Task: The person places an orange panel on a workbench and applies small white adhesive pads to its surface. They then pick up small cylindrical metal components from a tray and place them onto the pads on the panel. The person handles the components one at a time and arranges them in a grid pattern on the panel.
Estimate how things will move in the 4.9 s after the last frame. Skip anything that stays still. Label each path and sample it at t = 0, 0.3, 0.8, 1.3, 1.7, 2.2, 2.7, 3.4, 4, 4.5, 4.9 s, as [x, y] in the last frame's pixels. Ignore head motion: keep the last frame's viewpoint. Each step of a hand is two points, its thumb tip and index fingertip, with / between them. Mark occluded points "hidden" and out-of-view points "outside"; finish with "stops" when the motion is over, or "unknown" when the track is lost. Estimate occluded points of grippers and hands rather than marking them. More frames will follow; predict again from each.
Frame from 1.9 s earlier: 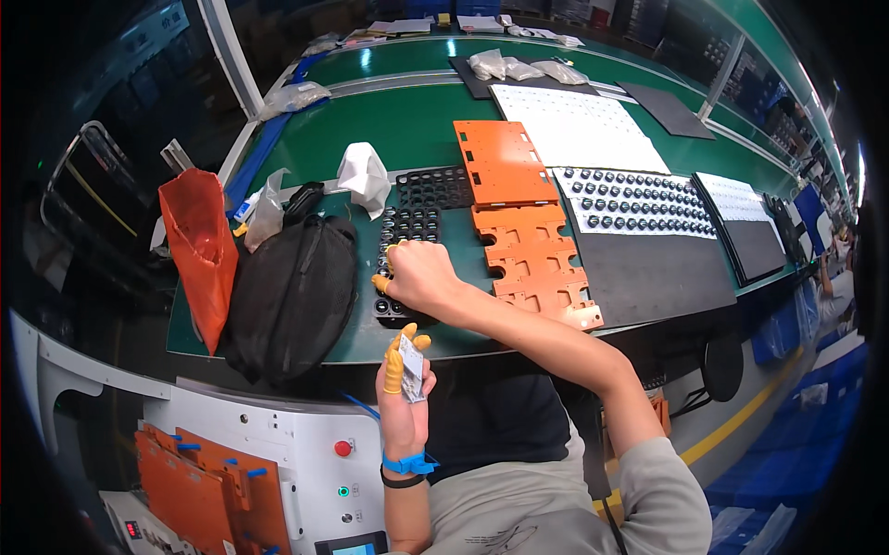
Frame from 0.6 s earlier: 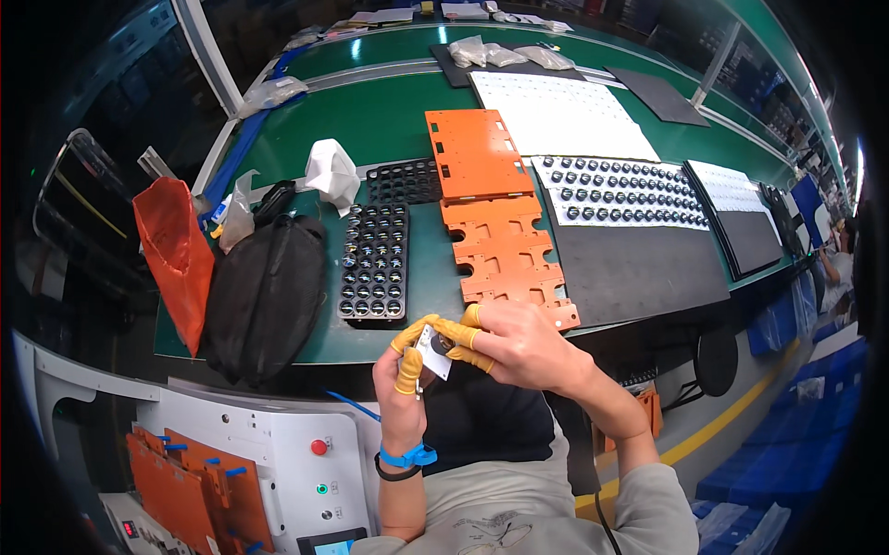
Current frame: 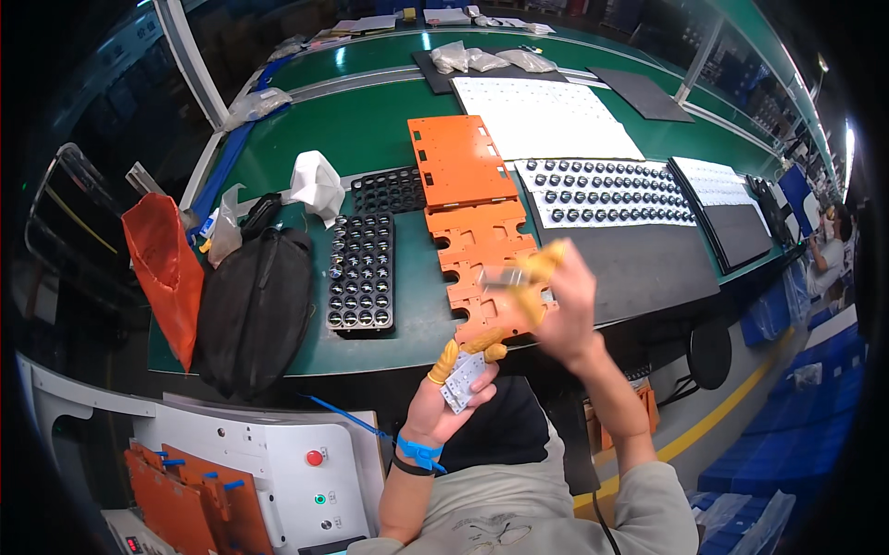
stack of small white boards: [461, 379] [454, 373] [443, 364] [404, 378] [388, 382] [412, 377] [451, 362] [520, 350] [514, 353] [509, 351] hidden
small white square board: [503, 279] [534, 217] [521, 229] stops
small white square board: hidden hidden hidden hidden hidden hidden [458, 342] [556, 311] [544, 311] [528, 322] [529, 330]
black cylindrical component: hidden hidden hidden hidden hidden [397, 288] [482, 321] [560, 322] [550, 315] [527, 327] [530, 334]
left hand: [442, 340]/[485, 331] [434, 336]/[475, 326] [418, 342]/[447, 318] [378, 353]/[402, 330] [384, 367]/[383, 333] [394, 358]/[408, 329] [427, 339]/[450, 309] [501, 312]/[537, 292] [506, 314]/[532, 293] [516, 334]/[527, 302] [523, 348]/[528, 309]
right hand: [511, 286]/[516, 268] [538, 218]/[554, 227] [524, 227]/[550, 236] [360, 274]/[376, 262] [342, 269]/[362, 262] [395, 306]/[405, 286] [493, 338]/[495, 309] [564, 342]/[568, 307] [554, 333]/[559, 305] [537, 342]/[546, 317] [535, 349]/[544, 324]

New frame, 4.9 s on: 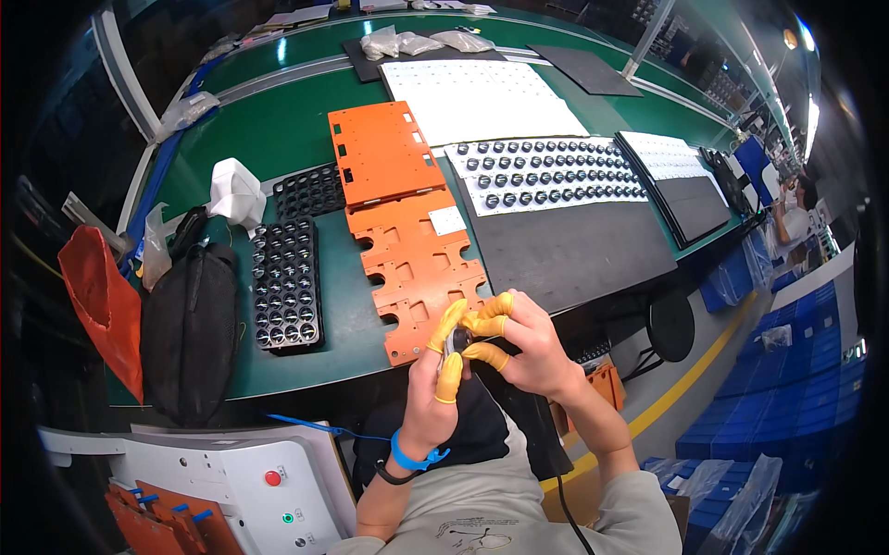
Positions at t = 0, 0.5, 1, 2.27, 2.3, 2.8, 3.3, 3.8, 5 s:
stack of small white boards: hidden hidden hidden [387, 344] [387, 343] [374, 350] [322, 401] [300, 422] [325, 431]
small white square board: [451, 343] [453, 339] [477, 348] [488, 261] [488, 255] [461, 254] stops
left hand: [455, 355]/[457, 311] [458, 352]/[464, 311] [476, 357]/[475, 306] [418, 333]/[396, 291] [417, 333]/[395, 291] [386, 347]/[383, 308] [290, 386]/[314, 353] [268, 410]/[286, 384] [365, 417]/[316, 380]
right hand: [469, 353]/[476, 327] [473, 347]/[479, 326] [485, 334]/[481, 343] [497, 258]/[500, 266] [495, 253]/[498, 263] [467, 251]/[492, 267] [329, 271]/[341, 254] [265, 271]/[285, 257] [342, 415]/[349, 398]

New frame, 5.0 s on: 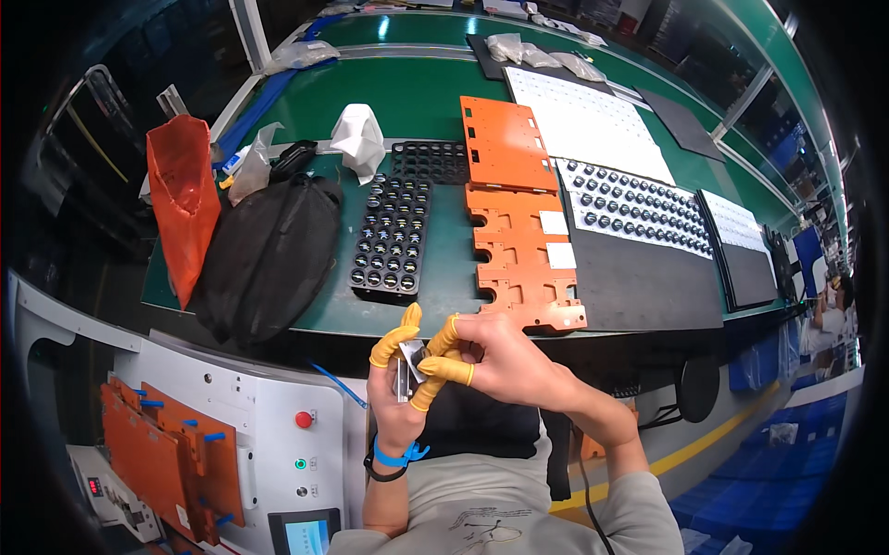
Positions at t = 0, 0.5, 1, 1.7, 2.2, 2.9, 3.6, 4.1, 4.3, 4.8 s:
stack of small white boards: [401, 379] [416, 377] [441, 369] [476, 354] [454, 340] [453, 362] [399, 372] [388, 360] [393, 356] [408, 368]
small white square board: [413, 361] [430, 359] [460, 347] [575, 288] [561, 293] stops
small white square board: hidden hidden hidden hidden hidden hidden [400, 359] [387, 335] [398, 335] [430, 352]
black cylindrical component: [420, 357] [436, 355] [461, 345] hidden hidden hidden hidden hidden hidden hidden
black cylindrical component: hidden hidden hidden hidden hidden hidden hidden [381, 231] [411, 280] [441, 343]
left hand: [446, 375]/[410, 328] [460, 376]/[427, 327] [476, 361]/[460, 316] [509, 349]/[496, 303] [487, 332]/[477, 315] [447, 337]/[472, 322] [368, 339]/[414, 335] [355, 321]/[399, 303] [361, 331]/[403, 303] [439, 375]/[414, 315]
right hand: [428, 366]/[437, 353] [447, 368]/[459, 350] [470, 359]/[485, 345] [578, 281]/[583, 305] [561, 288]/[590, 312] [556, 286]/[585, 304] [378, 207]/[401, 197] [382, 241]/[394, 231] [417, 301]/[419, 271] [451, 358]/[446, 332]

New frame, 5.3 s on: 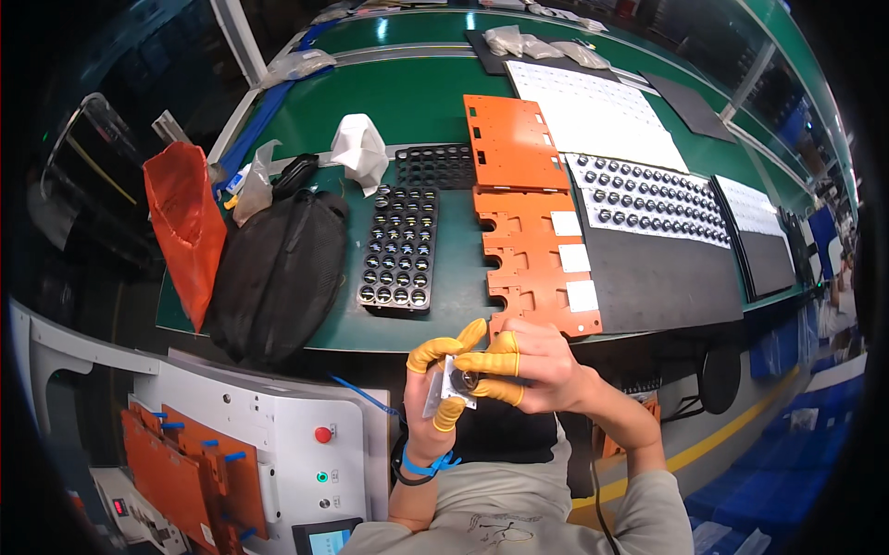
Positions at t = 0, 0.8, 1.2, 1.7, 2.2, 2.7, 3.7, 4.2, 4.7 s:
stack of small white boards: [433, 393] [478, 388] [459, 363] hidden hidden hidden [368, 393] [393, 402] hidden
small white square board: [457, 382] [498, 364] [511, 356] [491, 306] [504, 301] stops
small white square board: hidden hidden hidden hidden hidden hidden [382, 368] [412, 384] [438, 377]
black cylindrical component: [467, 379] [488, 353] [496, 351] hidden hidden hidden hidden hidden hidden
black cylindrical component: hidden hidden hidden hidden hidden hidden [405, 364] [420, 378] [447, 379]
left hand: [460, 400]/[441, 341] [466, 354]/[493, 333] [500, 364]/[488, 336] [474, 307]/[458, 315] [488, 301]/[468, 308] [469, 357]/[461, 345] [384, 394]/[363, 338] [430, 408]/[398, 342] [455, 394]/[437, 348]
right hand: [477, 391]/[468, 365] [503, 373]/[506, 343] [505, 366]/[500, 330] [518, 370]/[524, 330] [513, 397]/[512, 367] [433, 314]/[432, 287] [417, 370]/[399, 345] [437, 387]/[417, 359] [467, 380]/[446, 364]

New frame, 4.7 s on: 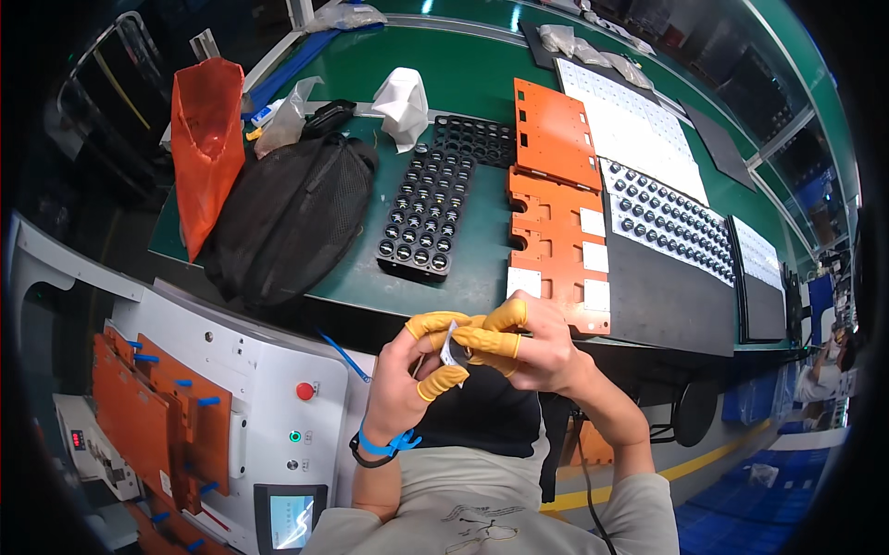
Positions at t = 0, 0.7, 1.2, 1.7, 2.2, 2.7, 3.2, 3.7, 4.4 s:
small white square board: [451, 347] [528, 333] [515, 244] [517, 239] [531, 271] [526, 292] [532, 269] [520, 244] hidden
black cylindrical component: [460, 351] [523, 325] [525, 310] [528, 296] [530, 282] [528, 297] hidden hidden hidden
left hand: [467, 368]/[453, 318] [531, 344]/[519, 313] [506, 238]/[483, 244] [509, 236]/[487, 242] [522, 259]/[531, 288] [514, 283]/[532, 303] [521, 265]/[509, 266] [510, 238]/[488, 242] [476, 294]/[474, 253]
right hand: [478, 356]/[465, 334] [513, 341]/[520, 302] [593, 307]/[601, 269] [587, 315]/[594, 283] [563, 309]/[575, 275] [526, 315]/[543, 290] [544, 304]/[559, 271] [573, 310]/[585, 280] [493, 195]/[498, 173]

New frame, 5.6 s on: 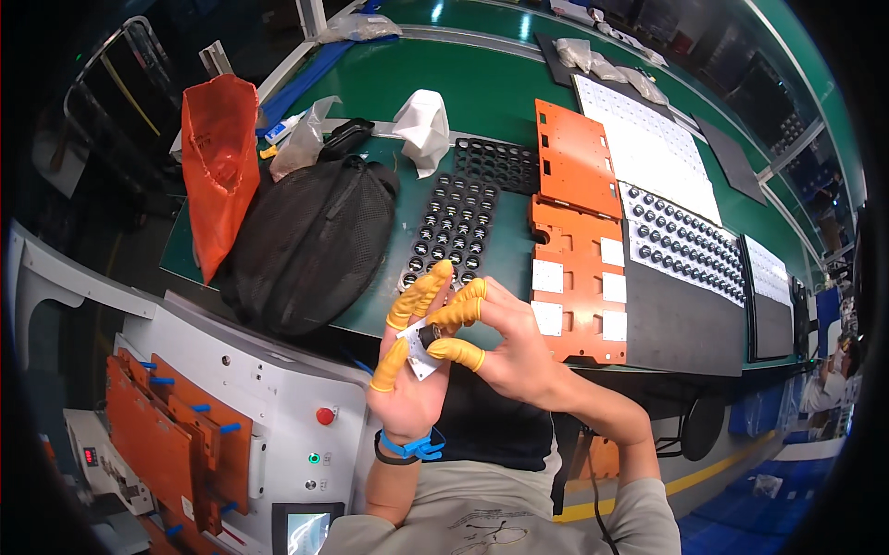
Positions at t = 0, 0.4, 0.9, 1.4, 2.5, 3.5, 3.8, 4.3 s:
small white square board: [421, 350] [446, 370] [470, 363] [468, 366] [554, 346] [536, 236] stops
black cylindrical component: [429, 336] [450, 346] [465, 344] [463, 351] [541, 336] hidden hidden hidden
orange hinged fixture lid: [576, 158] [576, 158] [576, 158] [576, 158] [576, 158] [576, 158] [576, 159] [609, 170]
left hand: [393, 345]/[422, 277] [408, 389]/[450, 289] [416, 380]/[451, 286] [420, 372]/[448, 290] [545, 350]/[527, 321] [528, 231]/[505, 240] [529, 229]/[505, 235] [527, 233]/[502, 245]
right hand: [435, 355]/[444, 322] [448, 367]/[459, 334] [467, 356]/[477, 338] [470, 369]/[481, 346] [535, 354]/[543, 317] [603, 306]/[640, 260] [600, 169]/[623, 162] [632, 187]/[636, 172]

